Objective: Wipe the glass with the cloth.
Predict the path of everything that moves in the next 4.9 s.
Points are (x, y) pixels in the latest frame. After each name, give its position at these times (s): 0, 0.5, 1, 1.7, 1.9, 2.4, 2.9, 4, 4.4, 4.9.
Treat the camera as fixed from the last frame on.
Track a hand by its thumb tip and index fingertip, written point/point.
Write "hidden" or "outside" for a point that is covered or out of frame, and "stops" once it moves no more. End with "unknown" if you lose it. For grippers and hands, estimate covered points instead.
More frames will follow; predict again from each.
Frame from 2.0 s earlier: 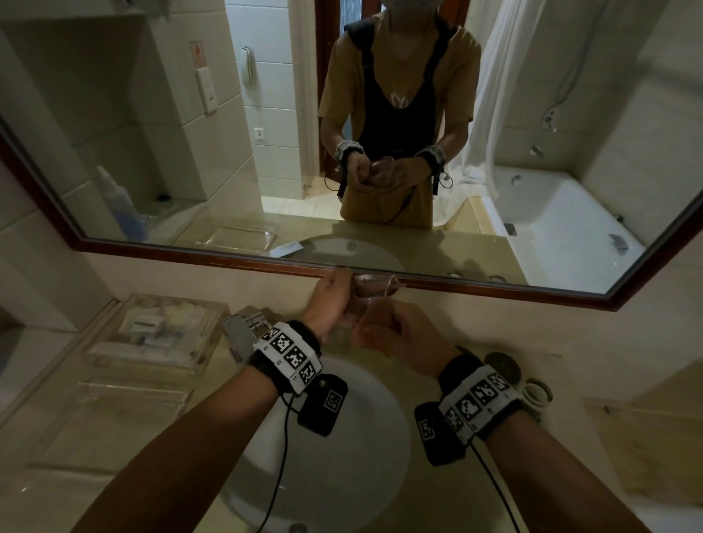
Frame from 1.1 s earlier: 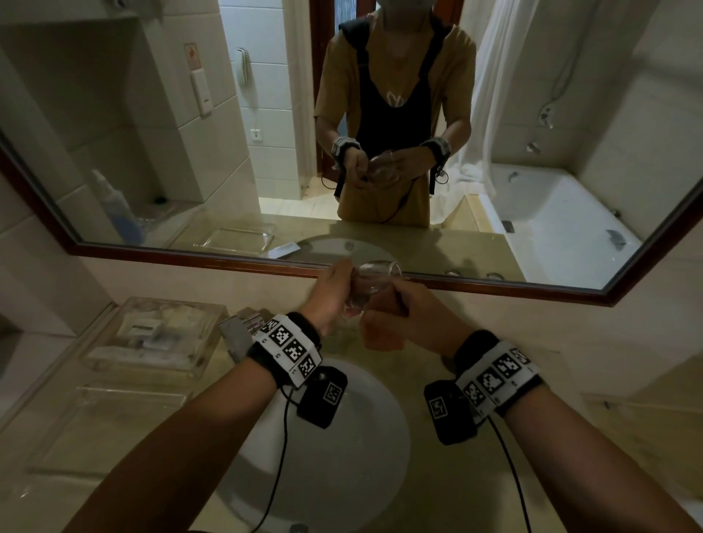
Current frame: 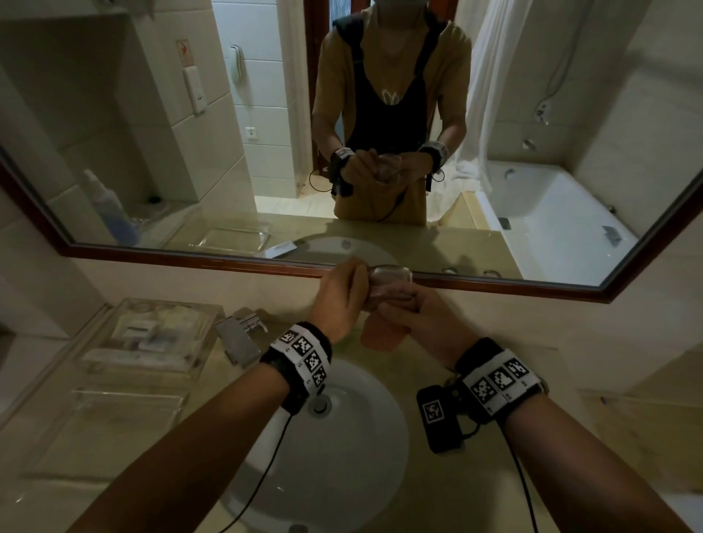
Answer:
clear drinking glass: (388, 287) (375, 299) (377, 303) (378, 292) (383, 288) (378, 296) (375, 293) (381, 278) (387, 282) (377, 297)
reddish-orange cloth: (382, 327) (381, 331) (396, 339) (391, 310) (385, 321) (389, 309) (388, 314) (391, 319) (386, 315) (389, 323)
left hand: (362, 262)/(366, 281) (347, 273)/(364, 292) (361, 270)/(384, 293) (348, 270)/(358, 289) (353, 266)/(364, 284) (368, 277)/(376, 288) (346, 266)/(367, 282) (345, 257)/(363, 263) (365, 277)/(373, 269) (367, 265)/(387, 287)
right hand: (376, 308)/(372, 293) (372, 324)/(370, 310) (381, 334)/(370, 304) (370, 322)/(377, 292) (372, 309)/(377, 291) (390, 272)/(380, 285) (374, 327)/(379, 316) (377, 296)/(404, 258) (376, 289)/(385, 255) (367, 312)/(376, 263)

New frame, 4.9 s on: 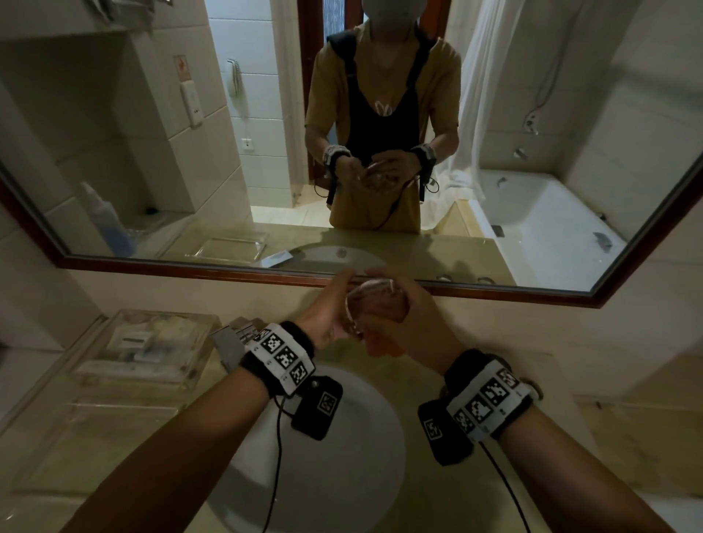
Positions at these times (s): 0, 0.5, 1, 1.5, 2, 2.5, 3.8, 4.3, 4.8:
clear drinking glass: (371, 304) (378, 295) (383, 288) (378, 297) (382, 293) (393, 293) (381, 306) (376, 337) (386, 332)
reddish-orange cloth: (383, 330) (380, 321) (392, 330) (394, 335) (400, 337) (385, 342) (408, 338) (406, 347) (413, 325)
left hand: (361, 273)/(382, 294) (353, 269)/(365, 287) (354, 274)/(367, 270) (355, 270)/(371, 290) (363, 264)/(376, 278) (373, 281)/(378, 274) (396, 316)/(387, 287) (384, 298)/(389, 316) (375, 289)/(389, 300)
right hand: (361, 320)/(369, 272) (358, 323)/(357, 311) (370, 313)/(374, 291) (369, 322)/(367, 291) (377, 326)/(372, 304) (377, 311)/(368, 297) (412, 299)/(391, 299) (400, 307)/(386, 318) (433, 301)/(419, 287)

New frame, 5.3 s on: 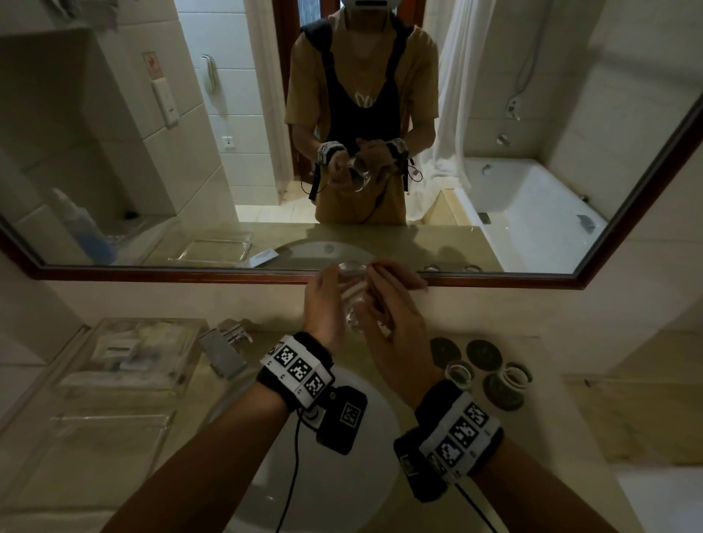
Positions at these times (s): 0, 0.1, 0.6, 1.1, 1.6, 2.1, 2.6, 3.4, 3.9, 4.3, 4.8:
clear drinking glass: (355, 295) (350, 295) (357, 267) (381, 270) (377, 284) (413, 317) (459, 331) (457, 338) (457, 339) (458, 342) (450, 338)
reddish-orange cloth: (400, 276) (396, 273) (377, 293) (390, 324) (390, 334) (459, 339) (516, 340) (529, 326) (524, 317) (514, 321) (502, 318)
left hand: (339, 267)/(360, 275) (332, 262)/(353, 269) (325, 233)/(335, 246) (400, 275)/(378, 265) (398, 311)/(380, 264) (429, 346)/(415, 302) (464, 359)/(451, 315) (448, 348)/(461, 324) (454, 346)/(462, 321) (454, 350)/(466, 328) (436, 344)/(436, 320)
right hand: (363, 297)/(366, 266) (367, 303)/(363, 269) (380, 282)/(379, 267) (397, 274)/(367, 284) (400, 283)/(374, 305) (465, 300)/(441, 327) (521, 309)/(509, 322) (531, 304)/(525, 316) (528, 295)/(522, 308) (521, 298)/(516, 315) (502, 295)/(501, 309)

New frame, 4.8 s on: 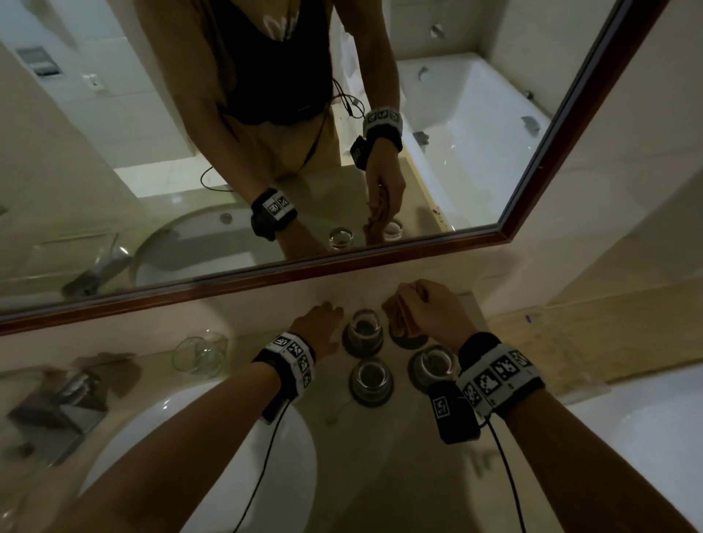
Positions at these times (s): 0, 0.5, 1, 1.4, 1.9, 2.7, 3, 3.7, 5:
clear drinking glass: (204, 353) (203, 355) (201, 357) (215, 351) (215, 357) (156, 391) (129, 393) (109, 382) (90, 387)
reddish-orange cloth: (402, 314) (301, 337) (232, 359) (230, 352) (215, 373) (153, 448) (172, 433) (119, 426) (7, 480)
left hand: (340, 342)/(341, 308) (230, 373)/(222, 361) (204, 382)/(167, 345) (216, 368)/(191, 343) (211, 388)/(193, 342) (74, 398)/(139, 394) (30, 402)/(55, 416) (3, 370)/(30, 393) (37, 359)/(50, 399)
right hand: (400, 282)/(401, 302) (295, 299)/(299, 327) (218, 324)/(234, 353) (223, 321)/(229, 348) (193, 364)/(214, 358) (128, 430)/(131, 432) (113, 406)/(164, 404) (101, 374)/(95, 420) (37, 499)/outside

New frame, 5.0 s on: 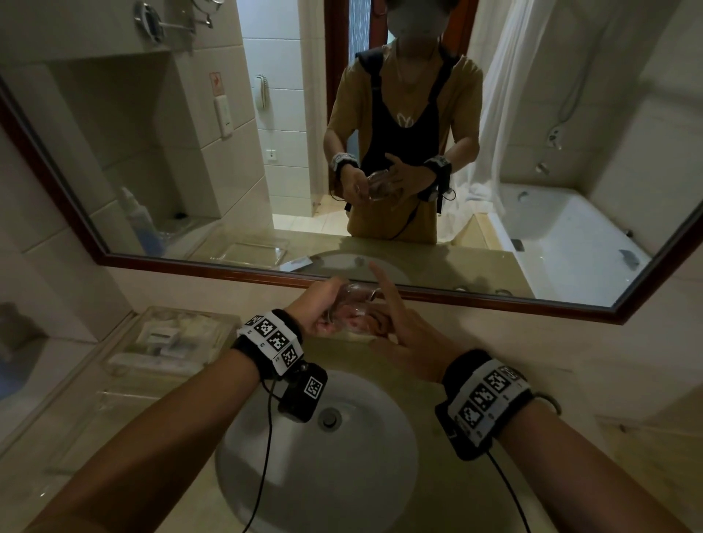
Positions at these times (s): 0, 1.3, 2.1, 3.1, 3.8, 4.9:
clear drinking glass: (354, 309) (371, 308) (371, 311) (381, 288) (379, 294) (382, 274)
reddish-orange cloth: (368, 318) (382, 317) (380, 311) (384, 288) (384, 294) (390, 276)
left hand: (350, 280)/(352, 302) (350, 278)/(357, 293) (361, 277)/(364, 307) (352, 258)/(363, 273) (373, 262)/(377, 288) (352, 237)/(364, 252)
right hand: (370, 335)/(373, 263) (371, 333)/(357, 306) (420, 327)/(379, 321) (405, 291)/(398, 277) (439, 294)/(395, 303) (401, 290)/(381, 268)

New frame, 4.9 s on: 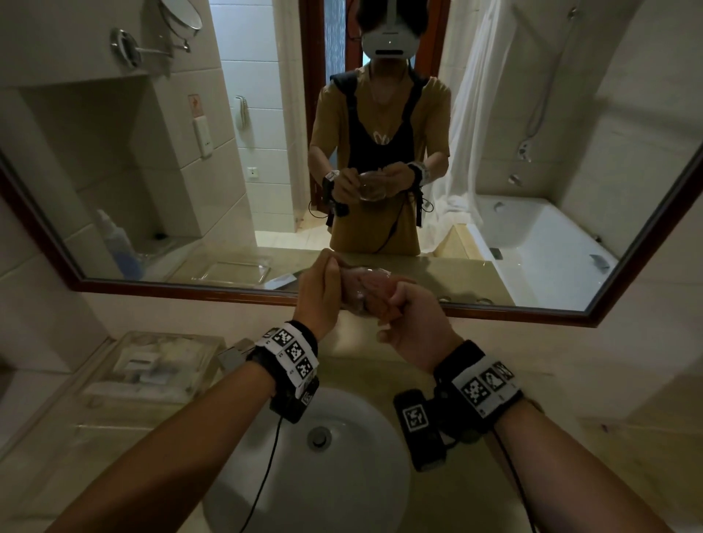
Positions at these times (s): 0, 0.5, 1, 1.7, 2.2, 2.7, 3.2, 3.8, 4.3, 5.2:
clear drinking glass: (365, 290) (353, 295) (356, 299) (369, 287) (369, 300) (368, 293) (392, 320) (368, 301) (375, 297) (387, 334)
reddish-orange cloth: (372, 292) (379, 299) (399, 261) (391, 308) (379, 313) (379, 302) (403, 334) (377, 309) (390, 318) (408, 330)
left hand: (334, 255)/(346, 270) (325, 264)/(337, 278) (326, 272)/(340, 289) (349, 257)/(351, 274) (360, 264)/(363, 281) (349, 262)/(356, 280) (390, 290)/(390, 292) (353, 272)/(358, 287) (347, 272)/(362, 287) (411, 285)/(407, 299)
right hand: (383, 306)/(363, 284) (386, 308)/(370, 305) (398, 256)/(386, 241) (371, 275)/(367, 261) (369, 283)/(365, 280) (367, 293)/(374, 262) (397, 287)/(369, 309) (365, 325)/(371, 279) (397, 288)/(399, 271) (417, 288)/(383, 288)

